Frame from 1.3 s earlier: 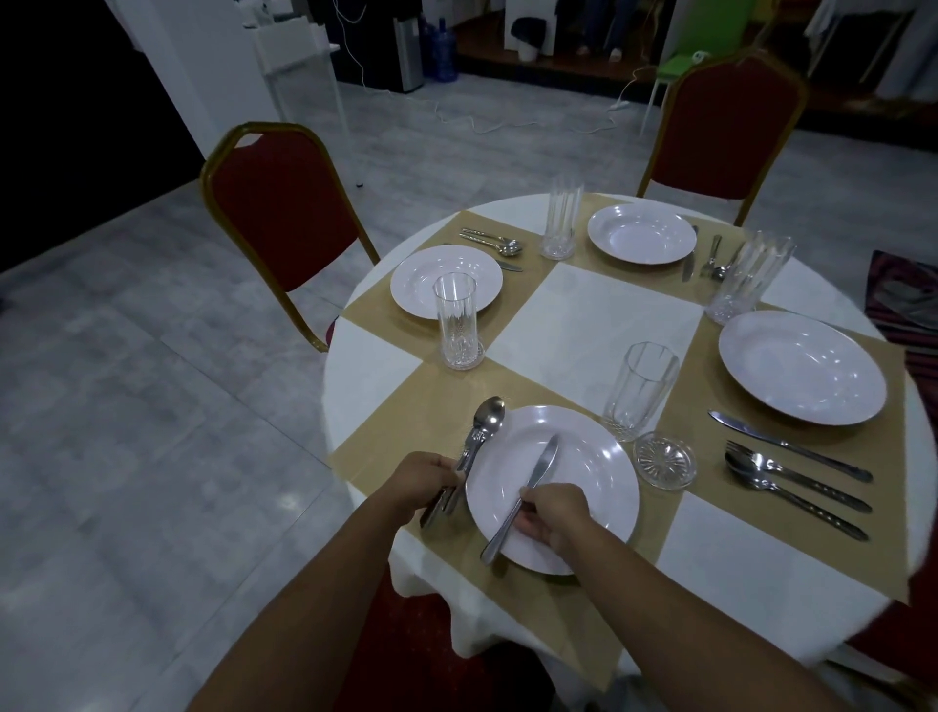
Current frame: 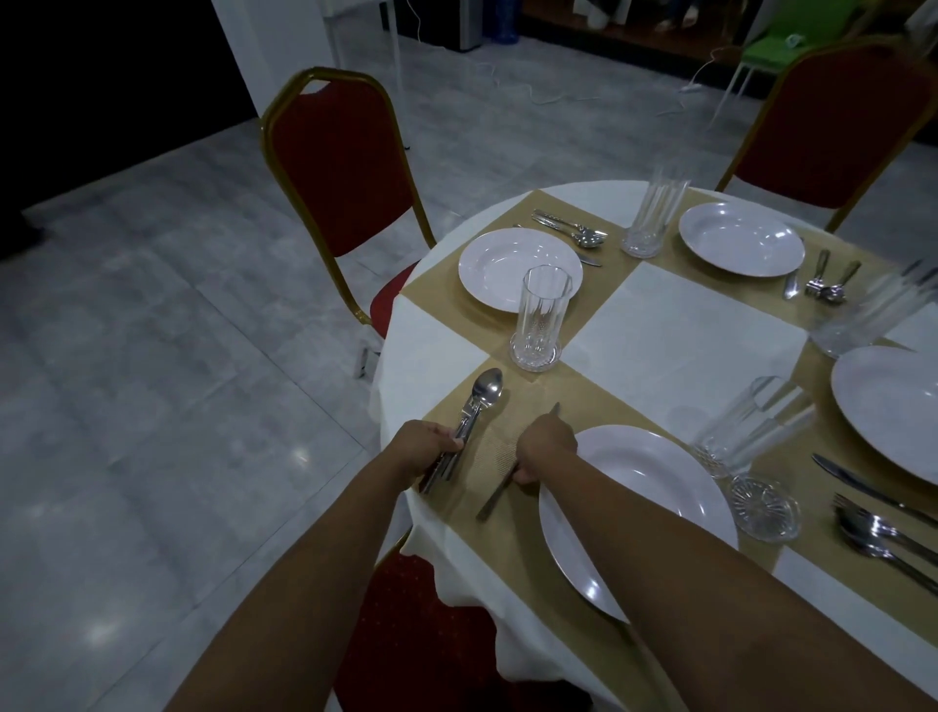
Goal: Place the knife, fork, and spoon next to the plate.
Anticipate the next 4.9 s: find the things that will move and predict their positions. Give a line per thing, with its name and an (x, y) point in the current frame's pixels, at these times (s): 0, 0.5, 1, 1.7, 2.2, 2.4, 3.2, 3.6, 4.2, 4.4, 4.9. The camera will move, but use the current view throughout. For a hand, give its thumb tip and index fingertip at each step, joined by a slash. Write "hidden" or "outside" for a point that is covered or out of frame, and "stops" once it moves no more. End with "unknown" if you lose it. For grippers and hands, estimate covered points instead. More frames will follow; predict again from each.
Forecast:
silver fork: (460, 436) (474, 438) (503, 443) (518, 444) (525, 448) (524, 443) (487, 438) stops
silver spoon: (465, 420) (478, 421) (503, 428) (516, 432) (494, 427) (482, 426) (472, 421) (470, 421) (476, 425) (482, 427) (471, 423)
left hand: (462, 444)/(459, 444) (474, 450)/(477, 451) (501, 459)/(508, 458) (511, 444)/(515, 441) (490, 444)/(494, 446) (479, 439)/(480, 441) (454, 432)/(461, 429) (461, 435)/(471, 423) (473, 434)/(481, 429) (475, 437)/(485, 427) (460, 433)/(471, 419)
right hand: (527, 441)/(524, 441) (526, 430)/(521, 424) (518, 420)/(521, 421) (535, 420)/(540, 425) (557, 420)/(555, 419) (552, 415)/(547, 412) (509, 420)/(523, 412) (517, 418)/(523, 408) (556, 419)/(548, 411) (561, 423)/(555, 419) (563, 424)/(558, 421)

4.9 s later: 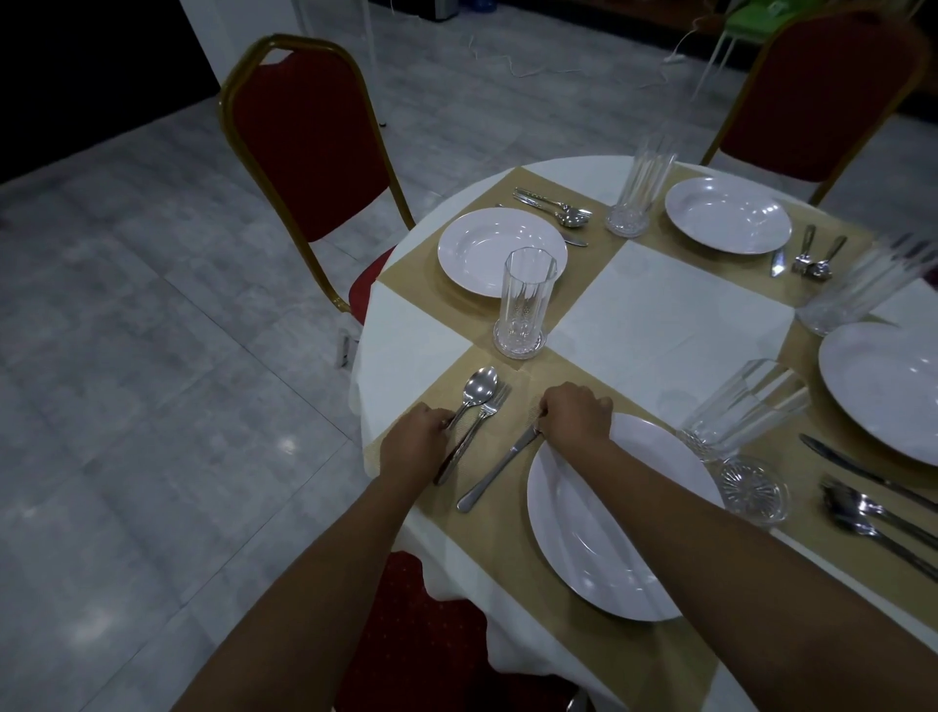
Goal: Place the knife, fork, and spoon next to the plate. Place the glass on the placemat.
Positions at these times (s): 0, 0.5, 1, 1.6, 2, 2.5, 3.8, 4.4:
tall clear drinking glass: (742, 410) (742, 410) (742, 410) (742, 410) (742, 410) (742, 410) (803, 468) (794, 466)
left hand: (445, 426)/(455, 411) (472, 443)/(470, 436) (474, 443)/(473, 437) (445, 428)/(452, 421) (467, 476)/(466, 445) (543, 589)/(513, 555) (587, 614)/(522, 555) (585, 609)/(522, 557)
right hand: (551, 413)/(546, 409) (551, 414)/(544, 408) (548, 412)/(546, 406) (551, 411)/(545, 407) (582, 414)/(576, 401) (720, 444)/(807, 431) (793, 478)/(837, 447) (778, 482)/(824, 445)

